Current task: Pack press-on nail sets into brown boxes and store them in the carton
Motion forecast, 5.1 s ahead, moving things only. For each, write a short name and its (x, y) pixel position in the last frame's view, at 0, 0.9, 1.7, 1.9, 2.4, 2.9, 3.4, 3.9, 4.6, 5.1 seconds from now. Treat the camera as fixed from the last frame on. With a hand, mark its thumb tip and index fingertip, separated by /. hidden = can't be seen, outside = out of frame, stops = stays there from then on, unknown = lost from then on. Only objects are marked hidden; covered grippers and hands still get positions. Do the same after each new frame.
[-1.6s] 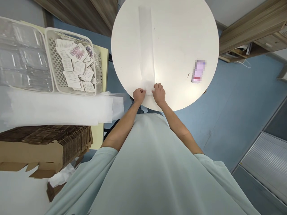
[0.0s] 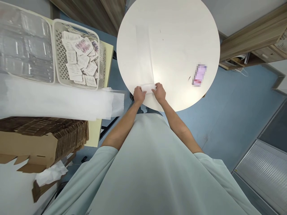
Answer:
white foam wrap with nail set: (145, 62) (150, 75) (149, 72) (149, 73) (147, 73) (145, 73) (142, 70) (140, 70) (146, 77) (145, 74)
left hand: (145, 91)/(143, 89) (145, 100)/(145, 95) (143, 88)/(141, 83) (144, 83)/(143, 80) (141, 81)/(142, 81) (142, 84)/(146, 85) (145, 87)/(143, 85) (141, 85)/(141, 77) (145, 92)/(147, 82) (145, 86)/(143, 81)
right hand: (153, 89)/(154, 85) (150, 101)/(150, 97) (150, 91)/(149, 84) (148, 93)/(148, 86) (149, 96)/(148, 87) (148, 96)/(147, 87) (148, 82)/(150, 82) (149, 81)/(149, 76) (149, 92)/(147, 86) (149, 85)/(149, 81)

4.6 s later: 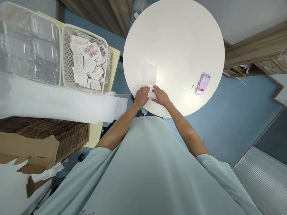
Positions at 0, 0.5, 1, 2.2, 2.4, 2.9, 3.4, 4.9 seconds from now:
white foam wrap with nail set: (150, 82) (150, 80) (148, 78) (148, 75) (151, 74) (145, 77) (135, 77) (134, 77)
small brown folding cardboard box: (26, 150) (26, 150) (26, 150) (26, 150) (26, 150) (26, 150) (26, 150) (21, 144)
left hand: (148, 97)/(151, 88) (149, 92)/(147, 87) (145, 85)/(143, 88) (152, 77)/(146, 75) (153, 80)/(152, 74) (142, 84)/(142, 75) (130, 84)/(130, 74) (61, 147)/(63, 144)
right hand: (152, 98)/(151, 92) (153, 91)/(153, 86) (151, 81)/(153, 75) (153, 78)/(152, 77) (157, 79)/(156, 75) (148, 82)/(150, 80) (140, 84)/(140, 81) (91, 133)/(95, 131)

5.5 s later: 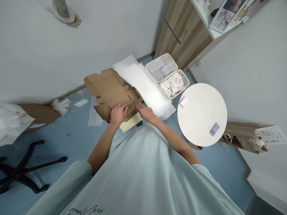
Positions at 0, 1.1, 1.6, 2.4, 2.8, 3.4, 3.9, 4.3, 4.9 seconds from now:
small brown folding cardboard box: (112, 94) (180, 88) (211, 110) (194, 119) stops
left hand: (127, 107)/(129, 108) (166, 108)/(182, 105) (196, 117)/(206, 120) (182, 124)/(184, 121) (180, 123)/(183, 118) (180, 120)/(184, 112) (182, 118)/(184, 114) (184, 118)/(185, 116) (182, 118)/(181, 117)
right hand: (140, 111)/(136, 105) (201, 103)/(195, 107) (218, 127)/(213, 127) (200, 132)/(198, 132) (196, 121)/(198, 119) (186, 129)/(194, 122) (187, 129)/(193, 122) stops

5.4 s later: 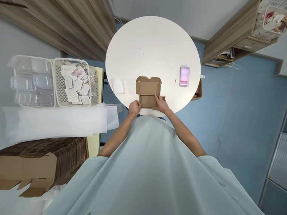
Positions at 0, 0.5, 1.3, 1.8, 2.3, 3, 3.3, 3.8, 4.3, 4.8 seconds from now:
white foam wrap with nail set: (118, 86) (118, 86) (118, 86) (118, 86) (118, 86) (117, 86) (121, 87) (136, 104) (148, 99) (149, 98)
left hand: (140, 104)/(140, 105) (139, 104)/(140, 104) (140, 104)/(140, 104) (139, 103)/(140, 104) (139, 100)/(137, 102) (121, 91)/(114, 89) (123, 93)/(116, 90) (135, 107)/(133, 104) (144, 99)/(141, 97) (144, 100)/(146, 99)
right hand: (153, 108)/(153, 93) (163, 103)/(165, 101) (157, 103)/(158, 104) (159, 101)/(158, 104) (155, 100)/(158, 104) (162, 104)/(162, 108) (159, 102)/(160, 107) (143, 108)/(138, 99) (153, 99)/(153, 98) (151, 101)/(151, 100)

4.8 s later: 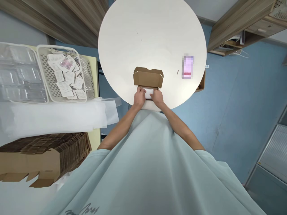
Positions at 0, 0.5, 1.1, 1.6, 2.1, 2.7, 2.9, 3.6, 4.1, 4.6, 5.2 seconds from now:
small brown folding cardboard box: (148, 84) (148, 85) (149, 86) (150, 85) (151, 92) (151, 93) (151, 93) (151, 96) (151, 99) (151, 99) (152, 97)
left hand: (144, 94)/(146, 93) (140, 89)/(139, 85) (140, 79)/(134, 69) (139, 80)/(138, 76) (140, 92)/(140, 87) (140, 99)/(140, 93) (140, 100)/(142, 95) (141, 104)/(141, 97) (142, 103)/(142, 101) (144, 102)/(142, 101) (144, 104)/(144, 101)
right hand: (151, 94)/(151, 94) (155, 89)/(156, 90) (157, 77)/(162, 71) (160, 80)/(159, 75) (162, 92)/(160, 86) (163, 99)/(161, 94) (163, 101)/(161, 97) (160, 104)/(160, 100) (161, 103)/(160, 102) (161, 104)/(159, 104) (161, 101)/(159, 97)

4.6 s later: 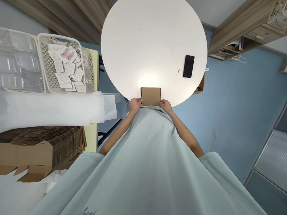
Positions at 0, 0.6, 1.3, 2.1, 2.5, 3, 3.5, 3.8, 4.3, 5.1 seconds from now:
small brown folding cardboard box: (151, 96) (151, 94) (153, 92) (153, 96) (151, 109) (161, 111) (191, 114) (205, 112) (212, 96) (205, 78)
left hand: (144, 99)/(142, 99) (143, 101)/(144, 98) (144, 93)/(144, 89) (145, 99)/(144, 94) (147, 112)/(144, 108) (153, 116)/(150, 109) (183, 116)/(179, 110) (200, 112)/(194, 108) (207, 99)/(202, 93) (207, 81)/(205, 81)
right hand: (160, 102)/(159, 102) (161, 99)/(159, 95) (164, 93)/(163, 89) (162, 99)/(162, 96) (156, 114)/(159, 113) (169, 122)/(171, 117) (199, 126)/(197, 121) (211, 124)/(208, 118) (218, 105)/(216, 103) (204, 83)/(204, 81)

